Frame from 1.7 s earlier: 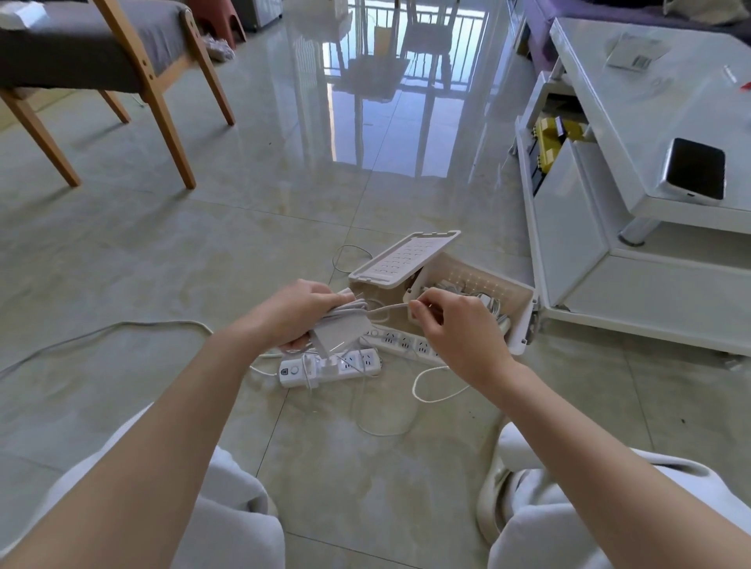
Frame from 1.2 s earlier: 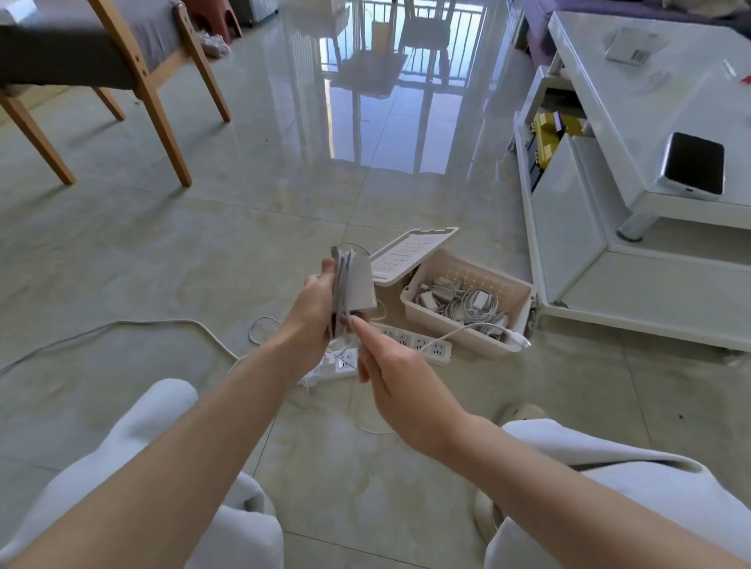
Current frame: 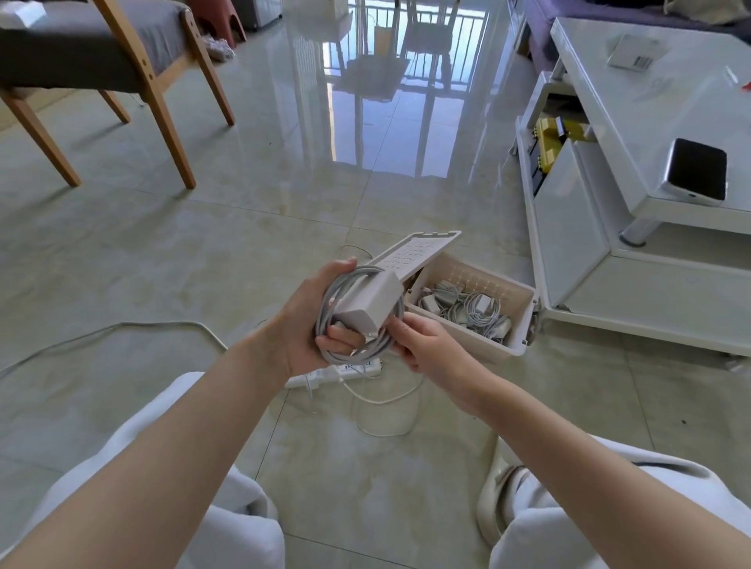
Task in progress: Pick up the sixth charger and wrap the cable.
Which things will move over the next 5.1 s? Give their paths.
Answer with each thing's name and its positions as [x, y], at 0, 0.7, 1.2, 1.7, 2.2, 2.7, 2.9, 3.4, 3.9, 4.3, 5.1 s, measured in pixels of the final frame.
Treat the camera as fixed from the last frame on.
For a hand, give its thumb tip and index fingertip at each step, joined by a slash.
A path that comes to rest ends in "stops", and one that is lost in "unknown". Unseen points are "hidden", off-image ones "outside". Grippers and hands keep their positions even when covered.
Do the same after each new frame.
large white charger with cable: [365, 304] [390, 303] [346, 325] [276, 348] [250, 355] [330, 321] [360, 310] [384, 352] [361, 402] [309, 443] [234, 428]
left hand: [360, 265]/[388, 315] [403, 301]/[378, 285] [354, 320]/[341, 311] [263, 336]/[258, 361] [230, 342]/[242, 355] [324, 299]/[331, 316] [358, 287]/[368, 296] [384, 329]/[401, 339] [361, 384]/[371, 397] [314, 422]/[318, 433] [241, 404]/[245, 417]
right hand: [381, 312]/[385, 338] [394, 314]/[398, 335] [363, 353]/[359, 357] [360, 356]/[357, 364] [393, 368]/[380, 352] [427, 338]/[416, 341] [426, 346]/[419, 350] [397, 372]/[387, 381] [368, 399]/[374, 398] [338, 425]/[338, 429] [395, 450]/[391, 434]

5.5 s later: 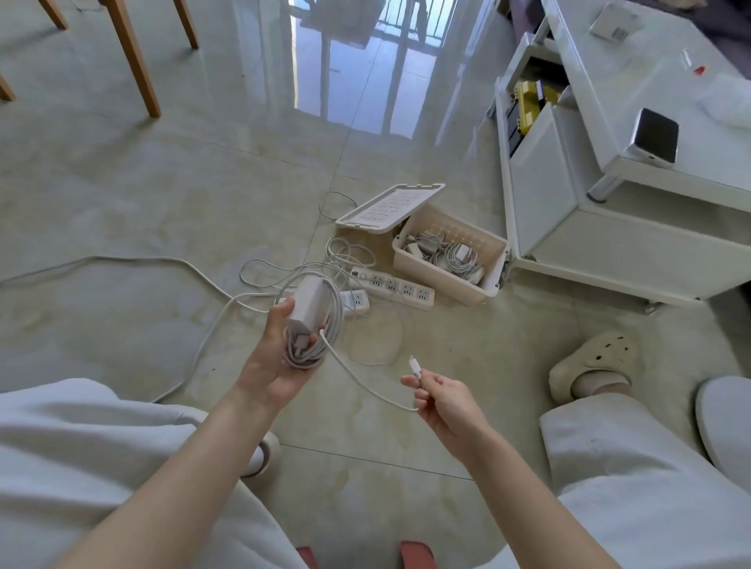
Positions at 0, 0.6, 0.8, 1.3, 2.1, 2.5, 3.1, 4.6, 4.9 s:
large white charger with cable: [309, 311] [348, 347] [344, 347] [348, 352] [347, 347] [349, 373] [334, 349] [367, 349] [361, 346]
left hand: [300, 296]/[322, 305] [343, 326]/[363, 336] [340, 327]/[358, 337] [343, 334]/[346, 348] [344, 330]/[344, 357] [367, 348]/[360, 373] [333, 330]/[336, 352] [375, 328]/[372, 329] [333, 308]/[369, 326]
right hand: [418, 373]/[407, 375] [371, 349]/[360, 342] [360, 350]/[372, 341] [353, 353]/[352, 363] [379, 321]/[368, 327] [371, 343]/[361, 355] [409, 343]/[393, 341] [388, 341]/[380, 344] [376, 306]/[357, 339]

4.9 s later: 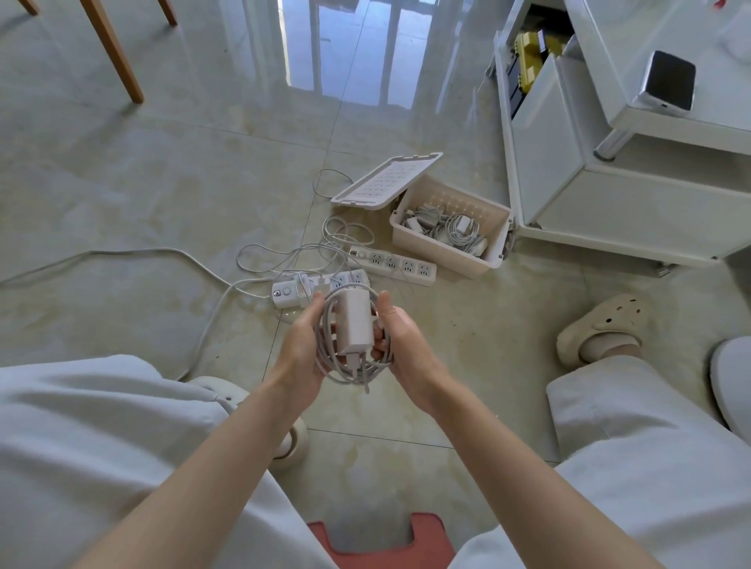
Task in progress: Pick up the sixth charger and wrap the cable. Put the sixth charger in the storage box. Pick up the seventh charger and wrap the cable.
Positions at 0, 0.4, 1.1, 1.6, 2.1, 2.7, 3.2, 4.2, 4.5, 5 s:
large white charger with cable: [354, 327] [373, 287] [415, 223] [445, 167] [458, 211] [421, 225] [412, 227] stops
left hand: [323, 289]/[362, 307] [336, 281]/[347, 260] [403, 255]/[395, 188] [435, 178]/[418, 140] [388, 230]/[405, 213] [380, 250]/[394, 234] [385, 248]/[394, 243] [287, 271]/[300, 268] [288, 279]/[298, 272] [314, 286]/[308, 277]
right hand: [366, 285]/[351, 320] [390, 261]/[370, 278] [385, 224]/[377, 237] [427, 155]/[435, 184] [445, 205]/[468, 217] [423, 230]/[431, 211] [418, 223]/[425, 207] [330, 275]/[312, 264] [320, 285]/[308, 280] [319, 283]/[316, 279]

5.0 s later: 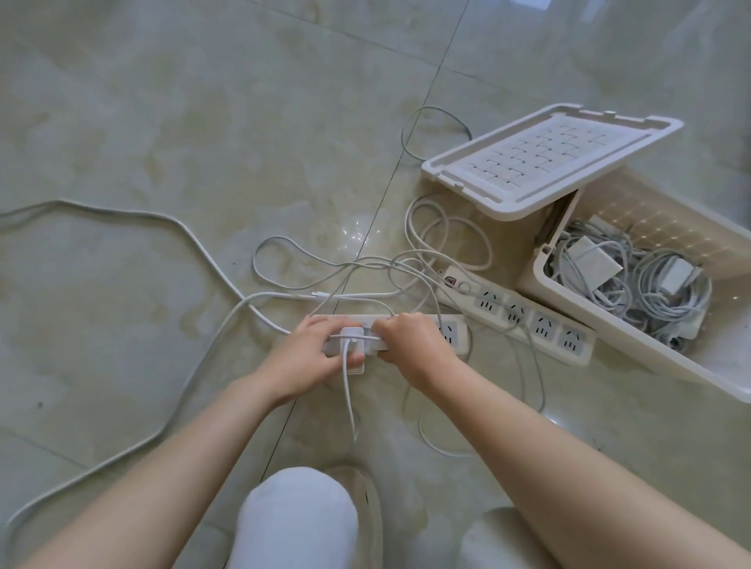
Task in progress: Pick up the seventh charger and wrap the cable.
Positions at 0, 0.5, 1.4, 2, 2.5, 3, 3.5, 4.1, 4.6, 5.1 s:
slim white charger with cable: [380, 337] [389, 335] [526, 221] hidden hidden hidden hidden hidden hidden hidden
left hand: [371, 356]/[363, 321] [374, 348]/[367, 316] [348, 220]/[370, 256] [622, 335]/[689, 211] unknown
right hand: [380, 338]/[377, 324] [390, 338]/[386, 321] [489, 236]/[511, 222] unknown

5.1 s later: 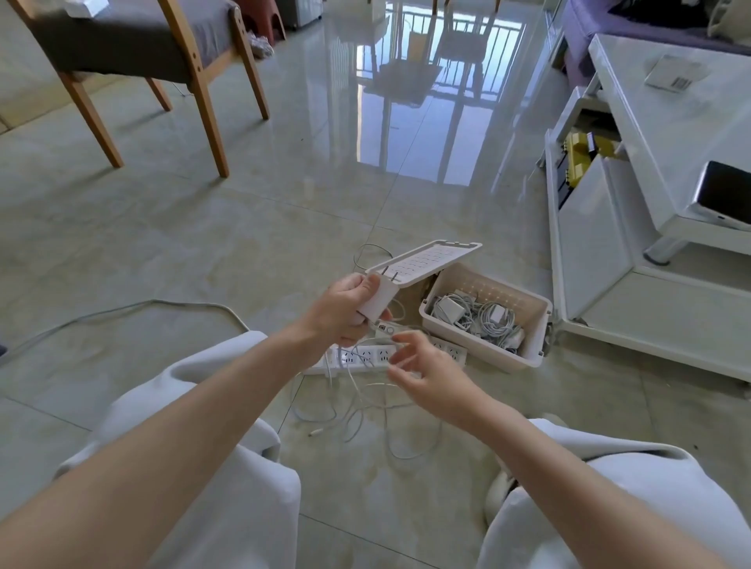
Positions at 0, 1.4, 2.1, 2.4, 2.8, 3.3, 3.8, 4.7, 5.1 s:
slim white charger with cable: [377, 298] [364, 297] [391, 305] [382, 329] [363, 318] [376, 296] [381, 276] [376, 299] [366, 273]
left hand: [377, 274]/[384, 293] [368, 291]/[354, 300] [396, 281]/[413, 304] [395, 304]/[397, 336] [370, 313]/[357, 328] [380, 280]/[372, 295] [369, 257]/[398, 269] [379, 288]/[368, 301] [372, 268]/[357, 275]
right hand: [382, 367]/[386, 338] [373, 363]/[356, 348] [381, 354]/[389, 370] [399, 330]/[409, 338] [401, 317]/[413, 324] [370, 349]/[362, 360] [378, 356]/[377, 363] [413, 294]/[414, 300] [399, 302]/[387, 299]

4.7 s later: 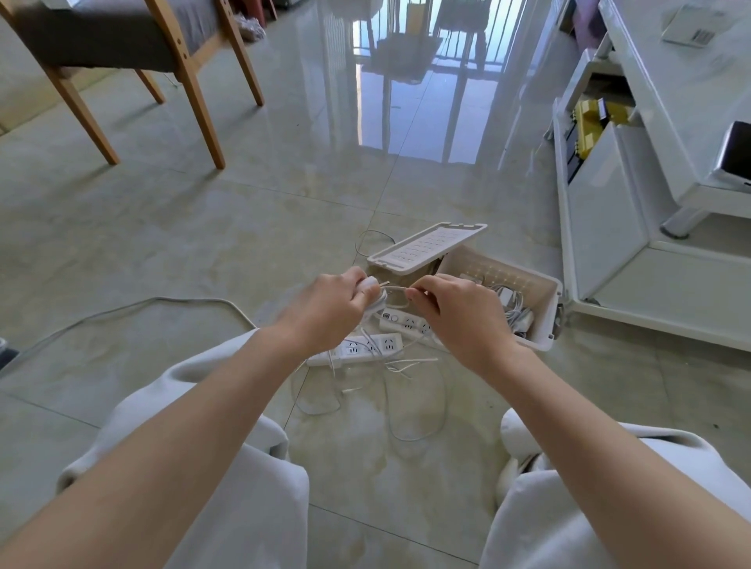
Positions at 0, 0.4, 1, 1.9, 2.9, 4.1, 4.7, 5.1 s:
slim white charger with cable: [371, 291] [358, 264] [360, 262] [366, 298] [390, 269] [380, 296] [373, 278] [384, 268]
left hand: [374, 279]/[363, 293] [365, 258]/[350, 266] [346, 239]/[374, 253] [377, 289]/[363, 301] [379, 241]/[414, 255] [382, 283]/[372, 297] [376, 269]/[365, 279] [369, 246]/[397, 260]
right hand: [409, 283]/[411, 290] [392, 295]/[381, 291] [358, 359]/[338, 355] [412, 292]/[410, 297] [386, 344]/[377, 356] [420, 295]/[415, 304] [390, 338]/[370, 313] [386, 348]/[366, 334]

